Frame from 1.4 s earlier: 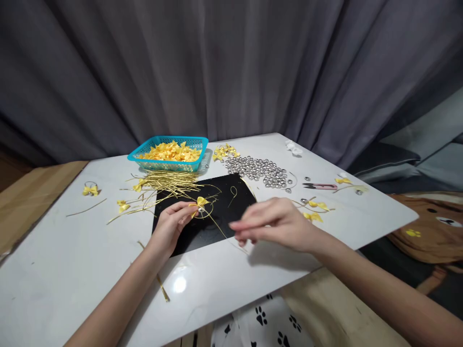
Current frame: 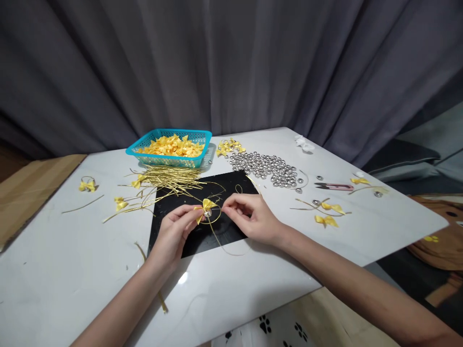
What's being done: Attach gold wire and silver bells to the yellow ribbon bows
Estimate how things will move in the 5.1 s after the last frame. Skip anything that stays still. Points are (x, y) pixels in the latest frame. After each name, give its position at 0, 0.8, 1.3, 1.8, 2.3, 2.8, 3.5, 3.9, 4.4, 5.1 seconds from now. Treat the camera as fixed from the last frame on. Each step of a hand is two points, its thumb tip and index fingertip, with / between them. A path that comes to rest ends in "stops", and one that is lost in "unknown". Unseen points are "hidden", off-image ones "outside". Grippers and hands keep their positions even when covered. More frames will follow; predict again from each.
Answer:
yellow ribbon bow with silver bell: (208, 207) (213, 211) (219, 217) (215, 225) (218, 229) (214, 215) (215, 217) (216, 219) (213, 214) (197, 203)
left hand: (206, 210)/(201, 210) (211, 214)/(204, 215) (218, 221)/(211, 220) (218, 224)/(212, 223) (219, 225)/(213, 226) (211, 215)/(204, 221) (212, 216)/(205, 221) (216, 218)/(206, 225) (210, 214)/(203, 218) (193, 205)/(189, 207)
right hand: (225, 210)/(225, 216) (230, 201)/(227, 206) (224, 202)/(218, 201) (215, 195)/(212, 194) (212, 196)/(209, 199) (229, 221)/(224, 227) (229, 221)/(221, 226) (228, 225)/(220, 228) (237, 223)/(231, 227) (256, 267)/(265, 288)

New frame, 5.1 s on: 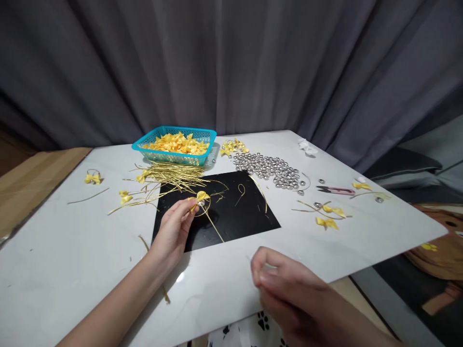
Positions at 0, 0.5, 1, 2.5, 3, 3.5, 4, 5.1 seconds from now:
yellow ribbon bow with silver bell: (202, 199) (208, 204) (204, 198) (213, 204) (214, 206) (219, 204) (227, 214) (227, 217)
thin gold wire strand: (215, 228) (240, 225) (228, 223) (215, 228) (214, 230) (218, 228) (223, 232) (226, 237)
left hand: (198, 200)/(195, 202) (203, 204)/(197, 207) (196, 201)/(193, 199) (210, 205)/(204, 209) (210, 205)/(205, 209) (217, 208)/(213, 203) (224, 216)/(224, 214) (225, 217)/(224, 218)
right hand: (261, 259)/(269, 279) (270, 206)/(271, 213) (266, 250)/(264, 260) (225, 211)/(220, 217) (226, 212)/(220, 220) (236, 209)/(232, 213) (232, 201)/(226, 202) (243, 222)/(235, 224)

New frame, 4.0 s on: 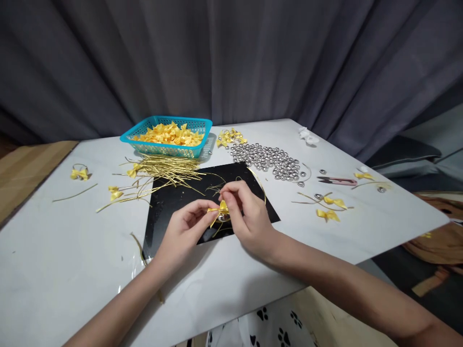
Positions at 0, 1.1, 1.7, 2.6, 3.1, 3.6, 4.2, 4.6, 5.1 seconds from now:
thin gold wire strand: (218, 229) (223, 235) (222, 236) (223, 237) stops
right hand: (229, 196)/(222, 197) (241, 218)/(232, 220) (239, 221)/(231, 227) (239, 220)/(230, 224) (238, 222)/(230, 228) (239, 224)/(228, 228) stops

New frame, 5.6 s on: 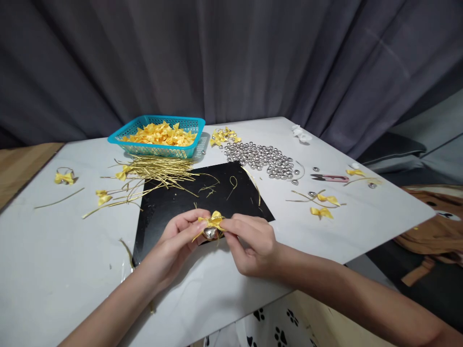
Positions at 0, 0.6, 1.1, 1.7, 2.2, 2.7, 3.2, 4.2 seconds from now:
yellow ribbon bow with silver bell: (213, 224) (214, 223) (214, 225) (213, 228) (212, 229) (215, 234) stops
thin gold wire strand: (218, 240) hidden hidden hidden hidden hidden hidden (206, 216)
left hand: (207, 223)/(211, 219) (208, 222)/(199, 220) (208, 222)/(203, 220) (210, 223)/(210, 223) (212, 223)/(211, 224) (218, 230)/(213, 230) (220, 233)/(213, 234) (201, 248)/(206, 271)
right hand: (230, 230)/(217, 235) (229, 229)/(217, 234) (231, 231)/(218, 237) (231, 231)/(219, 237) (229, 235)/(216, 239) (228, 242)/(214, 241) (228, 241)/(213, 241) (224, 235)/(209, 231)

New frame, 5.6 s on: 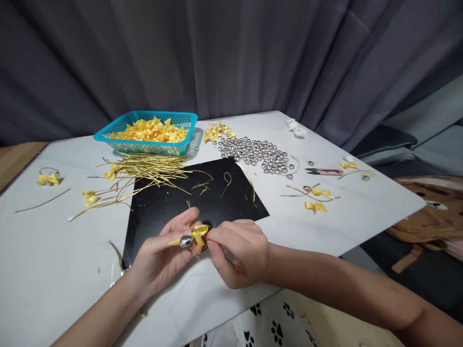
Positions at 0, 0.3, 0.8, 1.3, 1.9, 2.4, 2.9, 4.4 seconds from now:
yellow ribbon bow with silver bell: (195, 235) (194, 234) (198, 219) (199, 228) (199, 214) (199, 214) (205, 221) (198, 215)
thin gold wire strand: (195, 256) (195, 256) (196, 241) (196, 242) (226, 195) (229, 200) (214, 233) (230, 216)
left hand: (194, 231)/(183, 228) (193, 233)/(184, 226) (195, 215)/(172, 224) (202, 224)/(180, 234) (193, 213)/(176, 222) (193, 213)/(178, 222) (203, 216)/(184, 222) (198, 215)/(181, 220)
right hand: (212, 242)/(209, 249) (214, 240)/(209, 249) (214, 220)/(207, 216) (205, 221)/(201, 226) (260, 153)/(260, 158) (324, 142)/(340, 133) (232, 212)/(227, 219) (294, 170)/(317, 189)

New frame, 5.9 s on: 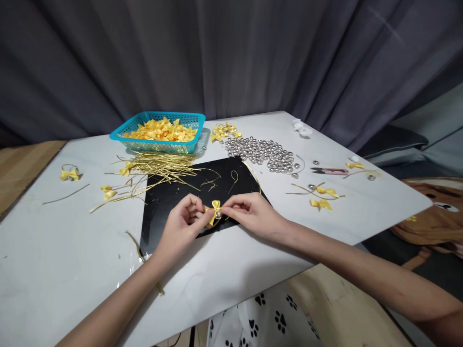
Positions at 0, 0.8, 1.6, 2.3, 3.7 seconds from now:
yellow ribbon bow with silver bell: (216, 210) (220, 211) (210, 212) (206, 207) (219, 213)
thin gold wire strand: (219, 224) (220, 224) (226, 212) (228, 214) (227, 224)
left hand: (215, 211)/(201, 213) (220, 216)/(201, 212) (210, 210)/(199, 211) (205, 206)/(197, 206) (221, 215)/(209, 212)
right hand: (221, 210)/(221, 217) (224, 209)/(230, 212) (234, 202)/(239, 203) (244, 184)/(245, 177) (220, 209)/(221, 212)

